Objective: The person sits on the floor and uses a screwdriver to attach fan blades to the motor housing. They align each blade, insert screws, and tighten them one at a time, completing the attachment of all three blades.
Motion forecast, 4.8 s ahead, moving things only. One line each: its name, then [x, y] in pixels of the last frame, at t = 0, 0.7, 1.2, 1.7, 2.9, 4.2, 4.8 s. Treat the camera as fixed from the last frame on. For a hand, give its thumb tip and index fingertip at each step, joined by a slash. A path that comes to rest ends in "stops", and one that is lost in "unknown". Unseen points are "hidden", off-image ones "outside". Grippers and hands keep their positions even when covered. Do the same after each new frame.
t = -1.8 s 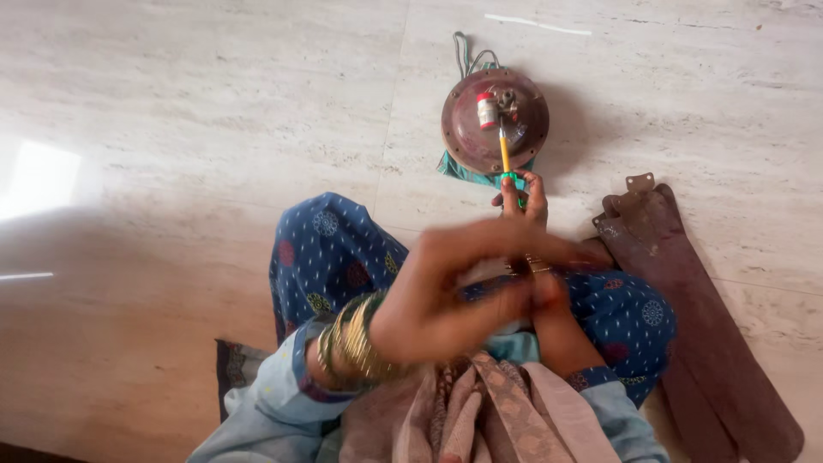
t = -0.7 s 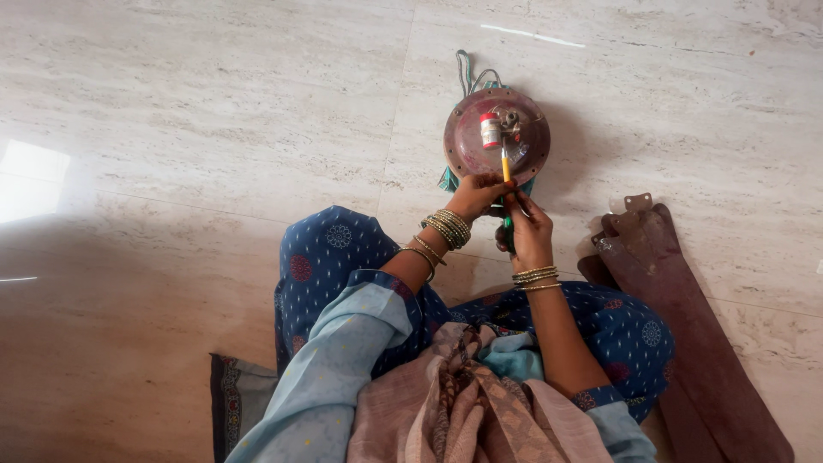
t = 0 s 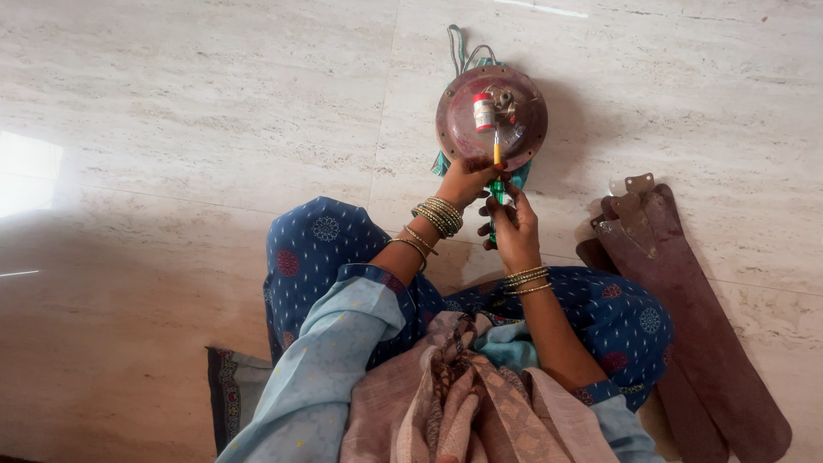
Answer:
green and yellow screwdriver: [496, 177] [498, 179] [500, 179] [506, 172] [500, 175] [584, 164] [559, 160]
teal cloth with strings: [442, 163] [442, 163] [442, 163] [442, 163] [442, 163] [442, 163] [468, 181]
left hand: [499, 166]/[503, 166] [500, 168]/[505, 167] [501, 167]/[506, 165] [506, 165]/[512, 162] [504, 157]/[504, 162] [483, 157]/[425, 122] [475, 165]/[435, 88]
right hand: [490, 199]/[496, 184] [489, 200]/[497, 184] [491, 198]/[498, 182] [506, 187]/[496, 190] [507, 177]/[489, 194] [606, 181]/[584, 182] [560, 188]/[559, 175]

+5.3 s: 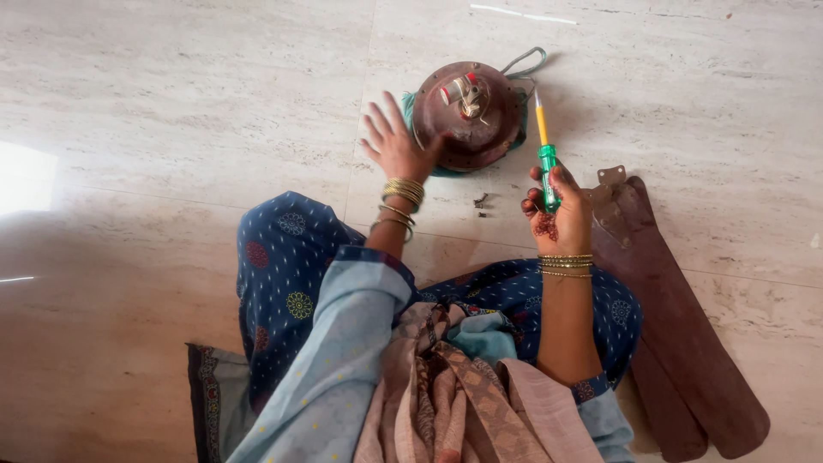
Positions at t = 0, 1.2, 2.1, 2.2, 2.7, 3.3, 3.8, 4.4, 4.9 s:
green and yellow screwdriver: [547, 148] [511, 160] [501, 165] [500, 163] [493, 160] [498, 167] [498, 167] [471, 162] [470, 155]
teal cloth with strings: [413, 113] [400, 104] [441, 55] [444, 48] [449, 51] [440, 52] stops
left hand: [452, 132]/[379, 87] [462, 162]/[421, 118] [410, 126]/[395, 121] [410, 122]/[402, 121] [418, 125]/[412, 124] [487, 106]/[491, 28] [472, 124]/[478, 42] [445, 168]/[441, 152] [469, 145]/[475, 149]
right hand: [556, 170]/[548, 159] [506, 172]/[511, 165] [496, 175]/[503, 163] [494, 176]/[502, 165] [489, 170]/[492, 164] [500, 173]/[495, 174] [498, 176]/[495, 173] [468, 169]/[469, 164] [472, 166]/[463, 161]

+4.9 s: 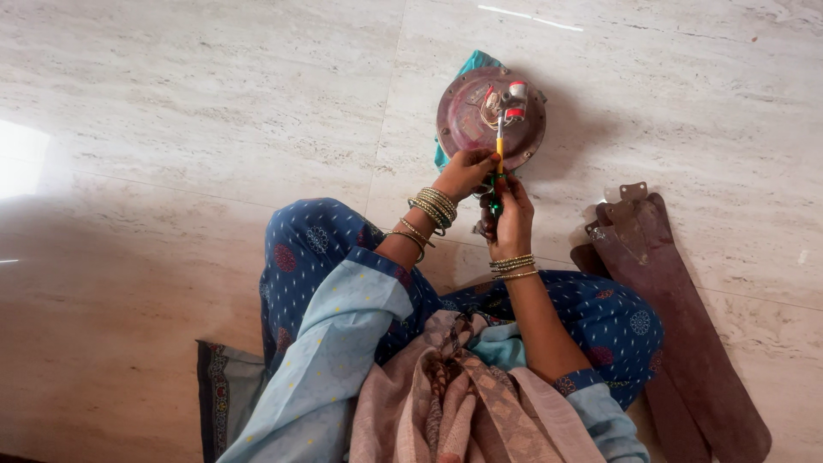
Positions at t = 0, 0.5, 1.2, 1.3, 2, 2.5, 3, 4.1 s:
green and yellow screwdriver: [499, 167] [497, 166] [501, 170] [502, 171] [504, 173] [503, 189] [496, 177] [501, 176]
left hand: [497, 157]/[502, 161] [496, 152]/[500, 153] [499, 157]/[501, 160] [500, 157]/[506, 158] [504, 160]/[509, 162] [504, 171]/[509, 179] [497, 161]/[496, 164] [504, 160]/[500, 161]
right hand: [503, 178]/[494, 173] [505, 170]/[488, 188] [499, 183]/[492, 189] [507, 182]/[498, 195] [504, 186]/[496, 195] [490, 204]/[486, 213] [486, 193]/[489, 190] [498, 191]/[489, 196]

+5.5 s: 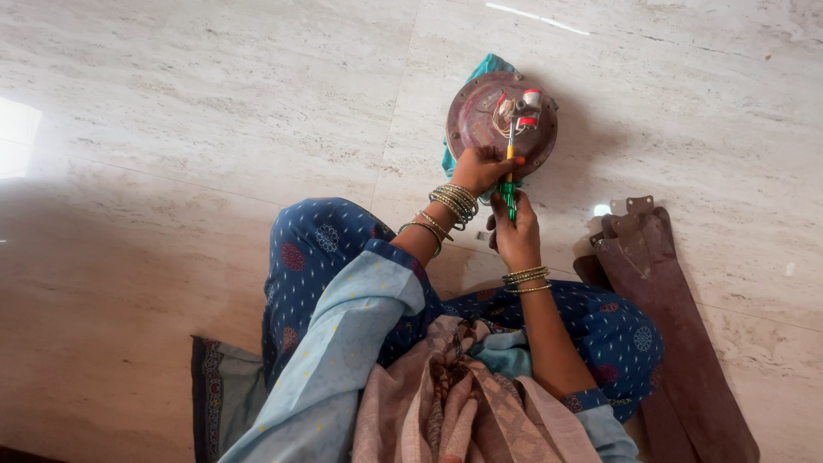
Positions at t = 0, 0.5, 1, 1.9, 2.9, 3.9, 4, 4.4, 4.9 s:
green and yellow screwdriver: [508, 177] [509, 179] [510, 179] [509, 182] [501, 191] [405, 191] [404, 193] [410, 200] [410, 200]
left hand: [515, 164]/[506, 168] [511, 161]/[507, 163] [511, 161]/[507, 166] [509, 157]/[506, 160] [512, 158]/[513, 165] [419, 163]/[420, 162] [422, 163]/[420, 163] [459, 171]/[448, 140] [493, 178]/[469, 122]
right hand: [496, 195]/[495, 201] [505, 192]/[497, 204] [502, 195]/[497, 193] [515, 188]/[504, 198] [485, 202]/[488, 198] [485, 229]/[495, 216] [485, 230]/[496, 217] [494, 220]/[506, 208] [563, 213]/[566, 202]

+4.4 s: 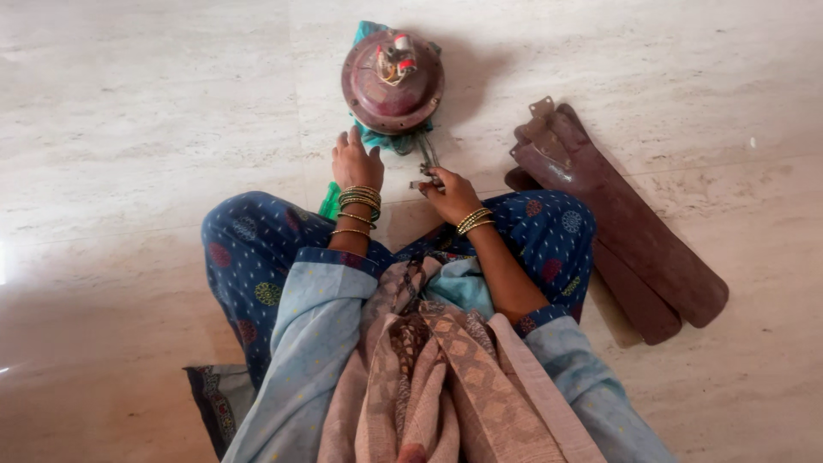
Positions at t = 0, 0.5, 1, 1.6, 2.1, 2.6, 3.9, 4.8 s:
brown fan blade: [630, 219] [630, 219] [630, 219] [630, 219] [622, 227] [612, 226] [518, 199] [521, 184]
teal cloth with strings: [369, 31] [369, 31] [361, 43] [344, 48] [346, 51] [346, 51] [346, 51] [330, 62]
left hand: [375, 151]/[354, 126] [407, 147]/[365, 102] [415, 131]/[382, 105] [441, 127]/[386, 93] [439, 149]/[399, 96] [441, 141]/[398, 98] [408, 128]/[396, 130] [410, 124]/[368, 80]
right hand: [419, 185]/[428, 170] [475, 157]/[477, 147] [463, 144]/[463, 136] [516, 124]/[519, 114] [546, 198]/[590, 126] [536, 206]/[557, 137] [428, 173]/[451, 100] [440, 169]/[453, 100]

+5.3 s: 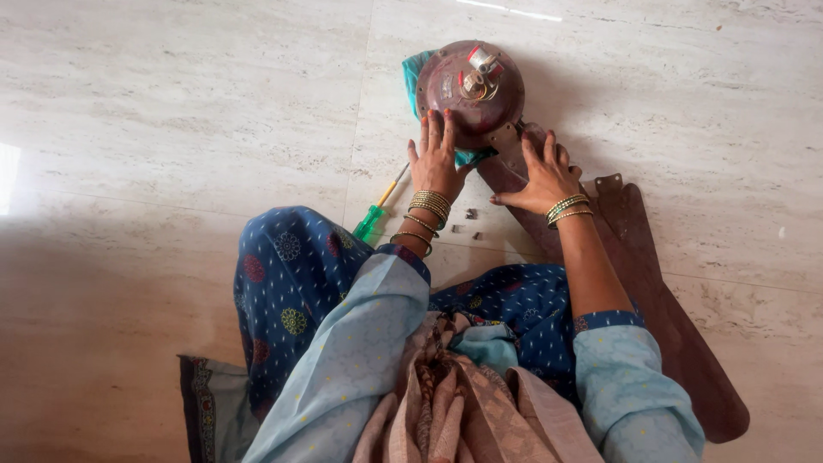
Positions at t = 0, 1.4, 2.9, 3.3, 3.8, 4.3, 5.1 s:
brown fan blade: [581, 251] [572, 254] [566, 242] [567, 243] [569, 241] stops
small metal screw: hidden [454, 183] [493, 139] [492, 140] stops
left hand: [472, 167]/[447, 111] [460, 184]/[452, 176] [495, 181]/[490, 184] [495, 180]/[492, 185] [497, 178]/[494, 183] [498, 177]/[495, 186] [495, 176]/[492, 178]
right hand: [495, 208]/[526, 136] [496, 199]/[530, 138] [502, 138]/[495, 131] [502, 140]/[493, 134] [499, 141]/[493, 132] [497, 143]/[490, 134] [489, 141]/[492, 135]

